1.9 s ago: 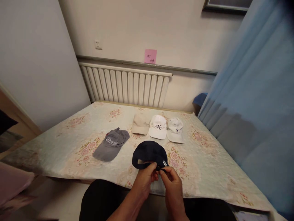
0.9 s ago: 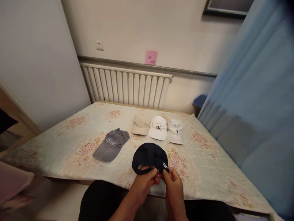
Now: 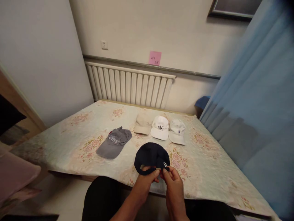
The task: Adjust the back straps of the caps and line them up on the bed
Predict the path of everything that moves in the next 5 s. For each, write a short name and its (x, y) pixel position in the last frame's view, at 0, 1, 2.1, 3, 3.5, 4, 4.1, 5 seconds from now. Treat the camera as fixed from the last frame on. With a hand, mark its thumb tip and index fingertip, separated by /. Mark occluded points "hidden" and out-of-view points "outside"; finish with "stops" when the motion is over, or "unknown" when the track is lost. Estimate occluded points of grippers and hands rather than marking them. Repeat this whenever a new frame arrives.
left hand: (159, 170)/(157, 168) (159, 169)/(158, 168) (157, 168)/(159, 172) (157, 168)/(157, 171) (148, 170)/(149, 167) (138, 163)/(140, 165) (137, 160)/(141, 161) (149, 163)/(152, 160)
right hand: (164, 169)/(164, 169) (163, 169)/(161, 170) (162, 168)/(162, 172) (160, 170)/(161, 170) (162, 170)/(164, 165) stops

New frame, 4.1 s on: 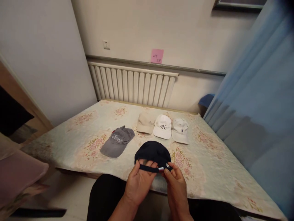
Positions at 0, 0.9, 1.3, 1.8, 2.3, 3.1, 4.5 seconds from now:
left hand: (140, 159)/(143, 160) (152, 162)/(154, 159) (160, 169)/(157, 156) (158, 163)/(155, 154) (160, 165)/(157, 160) (160, 167)/(157, 169) (158, 172)/(155, 165)
right hand: (166, 168)/(168, 163) (165, 168)/(168, 164) (161, 170)/(164, 165) (161, 171)/(163, 164) (163, 170)/(165, 172) (164, 170)/(164, 171) (160, 170)/(161, 173)

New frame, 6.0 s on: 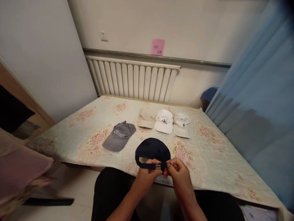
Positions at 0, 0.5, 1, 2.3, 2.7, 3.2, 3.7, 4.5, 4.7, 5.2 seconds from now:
left hand: (162, 170)/(160, 165) (161, 169)/(160, 165) (159, 168)/(156, 161) (157, 161)/(153, 158) (156, 160)/(154, 159) (160, 166)/(160, 159) (159, 166)/(158, 161) (157, 159)/(154, 163) (158, 161)/(156, 164) (160, 162)/(158, 164)
right hand: (166, 162)/(169, 166) (166, 162)/(169, 166) (165, 164)/(167, 168) (163, 172)/(165, 178) (164, 172)/(167, 177) (166, 171)/(169, 176) (167, 173)/(170, 177) (163, 168)/(163, 171) (163, 169)/(163, 169) (164, 168)/(164, 168)

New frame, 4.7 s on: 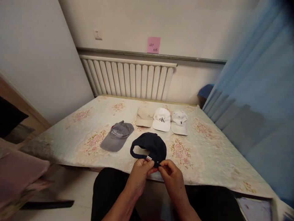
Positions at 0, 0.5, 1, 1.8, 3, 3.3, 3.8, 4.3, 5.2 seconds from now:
left hand: (155, 159)/(153, 163) (156, 161)/(154, 163) (154, 158)/(154, 163) (155, 160)/(157, 162) (154, 161)/(152, 161) (153, 157)/(153, 160) (154, 159)/(152, 158) (155, 160)/(151, 159) (142, 153)/(148, 149)
right hand: (160, 167)/(160, 167) (161, 166)/(161, 166) (161, 166)/(160, 167) (160, 165)/(162, 166) (164, 165)/(165, 166) (153, 179)/(152, 180) (159, 162)/(157, 160) (158, 162)/(157, 159) (166, 155)/(166, 149)

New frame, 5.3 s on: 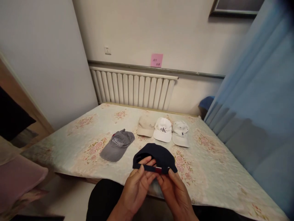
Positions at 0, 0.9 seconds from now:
navy baseball cap: (155, 157) (166, 153)
left hand: (144, 165)/(149, 159) (154, 144)/(157, 141)
right hand: (168, 168)/(168, 161) (171, 176)/(165, 175)

